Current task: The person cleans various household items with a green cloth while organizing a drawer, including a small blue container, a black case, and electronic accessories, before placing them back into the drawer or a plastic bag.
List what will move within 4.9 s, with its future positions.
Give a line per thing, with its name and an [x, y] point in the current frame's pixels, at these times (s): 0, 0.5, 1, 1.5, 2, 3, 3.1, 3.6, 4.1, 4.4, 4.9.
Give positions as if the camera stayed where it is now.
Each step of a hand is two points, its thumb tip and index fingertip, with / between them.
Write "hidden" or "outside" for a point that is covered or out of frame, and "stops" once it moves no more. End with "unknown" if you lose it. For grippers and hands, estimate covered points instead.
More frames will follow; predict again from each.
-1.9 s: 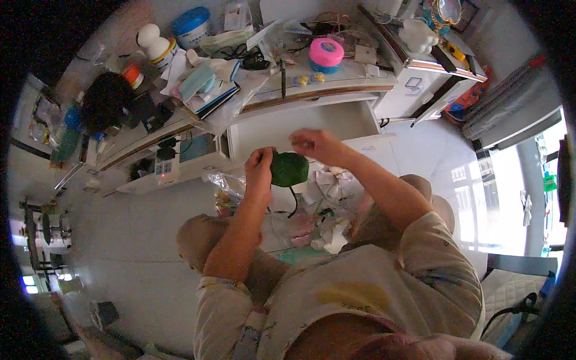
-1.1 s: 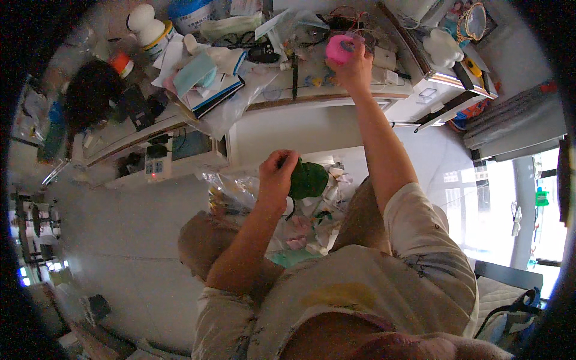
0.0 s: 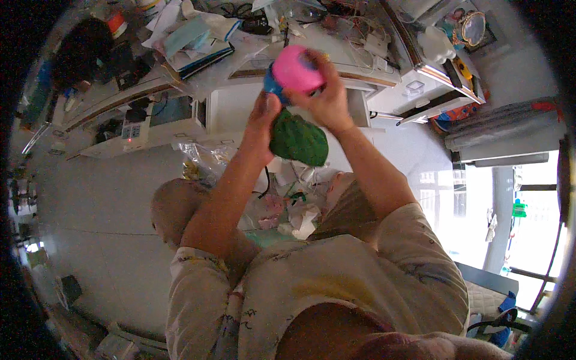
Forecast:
green cloth: [298, 139] [287, 169] [280, 169] [274, 180] [258, 164] [259, 156] [258, 156] [253, 155] [269, 146] [267, 155] [266, 166]
pink round container: [298, 69] [302, 120] [308, 112] [252, 109] [230, 105] [223, 94] stops
small blue round container: [273, 85] [275, 127] [265, 140] [175, 186] [159, 168] [162, 171] [161, 171] [153, 180] [185, 145] [220, 117] [213, 114]
left hand: [270, 97]/[282, 89] [277, 126]/[290, 123] [271, 139]/[272, 132] [256, 144]/[255, 129] [241, 131]/[237, 121] [240, 124]/[238, 122] [240, 125]/[237, 122] [237, 122]/[235, 119] [257, 121]/[237, 116] [258, 128]/[236, 122] [261, 138]/[241, 130]
right hand: [287, 92]/[308, 52] [294, 141]/[310, 99] [301, 123]/[310, 104] [278, 121]/[276, 109] [253, 105]/[250, 103] [238, 101]/[234, 103] [237, 99]/[233, 102] [257, 111]/[251, 116] [261, 99]/[258, 105] [269, 104]/[269, 104] [269, 96]/[272, 88]

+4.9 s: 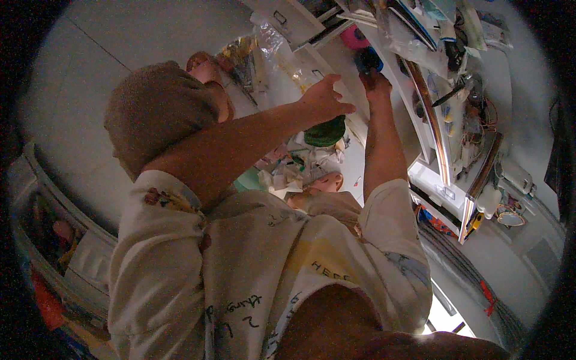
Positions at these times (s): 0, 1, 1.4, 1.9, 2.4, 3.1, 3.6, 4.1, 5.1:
green cloth: [326, 132] [325, 154] [321, 152] [323, 160] [321, 157] [320, 157] [317, 153] [343, 134] [390, 146]
pink round container: [355, 37] [350, 37] [353, 37] [372, 62] [370, 60] [356, 37] stops
small blue round container: [368, 61] [363, 50] [363, 50] [363, 50] [356, 54] [344, 36] stops
left hand: [354, 113]/[336, 80] [355, 130]/[343, 97] [351, 132]/[340, 99] [354, 142]/[347, 112] [352, 139]/[344, 109] [351, 139]/[344, 110] [346, 137]/[342, 107] [369, 115]/[367, 93] [425, 114]/[417, 98]
right hand: [368, 75]/[375, 72] [337, 36]/[360, 28] [341, 42]/[362, 34] [368, 62]/[385, 65] [358, 61]/[367, 60] [357, 44]/[364, 40] [350, 50]/[352, 51] [339, 104]/[339, 89] [488, 52]/[512, 68]

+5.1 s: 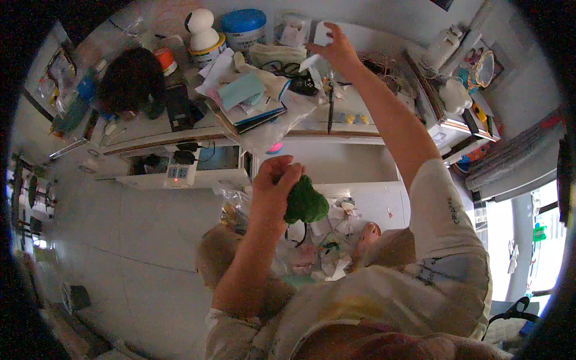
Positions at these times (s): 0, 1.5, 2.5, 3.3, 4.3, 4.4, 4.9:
green cloth: [305, 202] [313, 217] [313, 217] [322, 220] [297, 218] [294, 216] [327, 222]
clear plastic jar: [293, 30] [377, 162] [348, 160] [294, 144] stops
left hand: [297, 166]/[291, 160] [322, 187]/[316, 182] [323, 195]/[314, 185] [328, 201]/[319, 194] [312, 200]/[305, 196] [310, 200]/[303, 196] [324, 199]/[325, 199]
right hand: [307, 49]/[327, 22] [378, 165]/[389, 150] [349, 170]/[357, 150] [304, 147]/[303, 143] [331, 190]/[328, 175] [344, 187]/[342, 173] [347, 216]/[344, 190]

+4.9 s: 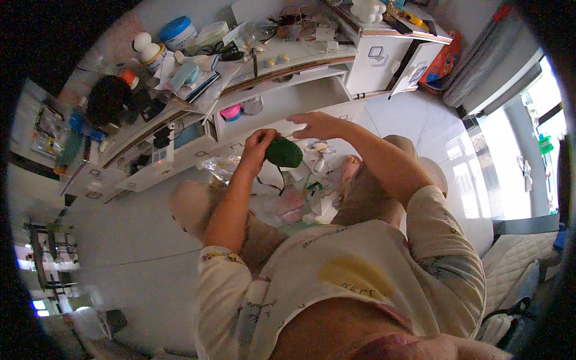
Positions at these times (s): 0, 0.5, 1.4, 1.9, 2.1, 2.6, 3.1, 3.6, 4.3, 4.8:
green cloth: [284, 152] [275, 139] [282, 106] [294, 111] [294, 112] [295, 106] [297, 88] [295, 111] [319, 95] [284, 132]
clear bulb-shaped bottle: [251, 36] [251, 36] [251, 36] [255, 28] [258, 27] [256, 26] [277, 64] [285, 87] [420, 77] [408, 182]
left hand: [271, 131]/[276, 133] [261, 129]/[262, 121] [261, 48]/[262, 44] [261, 41]/[258, 32] [262, 44]/[256, 31] [255, 35]/[242, 23] [267, 63]/[276, 65] [276, 85]/[284, 84] [295, 65]/[308, 73] [263, 115]/[270, 113]
right hand: [293, 138]/[289, 120] [277, 143]/[259, 126] [293, 110]/[289, 98] [304, 113]/[300, 106] [305, 115]/[301, 107] [306, 108]/[304, 103] [303, 92]/[306, 78] [287, 98]/[286, 77] [438, 81]/[425, 68] [407, 174]/[407, 185]

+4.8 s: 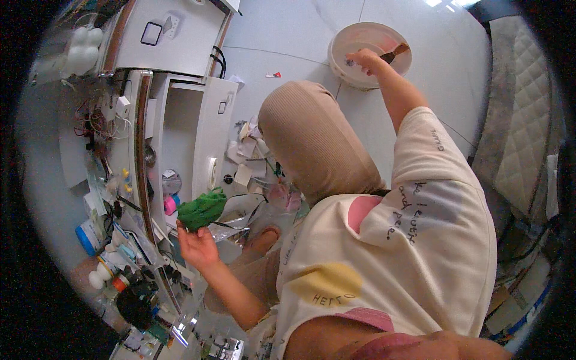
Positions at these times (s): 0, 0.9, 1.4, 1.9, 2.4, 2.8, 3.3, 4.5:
green cloth: [202, 211] [212, 218] [217, 214] [221, 217] [229, 216] [218, 230] [222, 228] [219, 224]
clear bottle with white base: [89, 175] [89, 175] [89, 175] [89, 175] [89, 175] [89, 175] [88, 180] [71, 207]
left hand: [178, 230]/[178, 219] [191, 237]/[191, 226] [195, 233]/[197, 224] [204, 222]/[204, 224] [216, 214]/[217, 219] [209, 227]/[210, 231] [212, 226]/[215, 229] [207, 222]/[209, 225]
right hand: [344, 55]/[354, 62] [346, 76]/[349, 69] [349, 78]/[346, 70] [306, 36]/[309, 36] [100, 154]/[98, 151] [105, 129]/[103, 121] [104, 168]/[99, 145] [82, 159]/[87, 154]

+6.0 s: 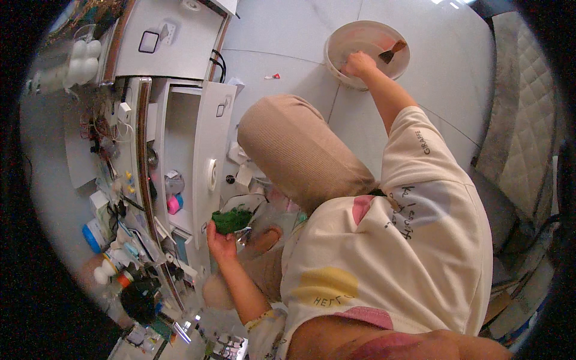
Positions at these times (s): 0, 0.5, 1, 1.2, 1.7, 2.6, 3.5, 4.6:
green cloth: [231, 220] [237, 217] [238, 216] [238, 218] [234, 219] [184, 216] [159, 228] [124, 140]
left hand: [209, 223]/[213, 219] [216, 218]/[217, 217] [217, 216]/[218, 214] [217, 219]/[219, 216] [215, 220]/[216, 221] [166, 218]/[169, 220] [147, 238]/[148, 232] [148, 248]/[147, 249]
right hand: [345, 67]/[351, 64] [351, 68]/[354, 67] [354, 73]/[357, 70] [354, 74]/[361, 72] [353, 45]/[358, 43] [153, 197]/[147, 193] [122, 157]/[119, 150] [123, 142]/[108, 136]

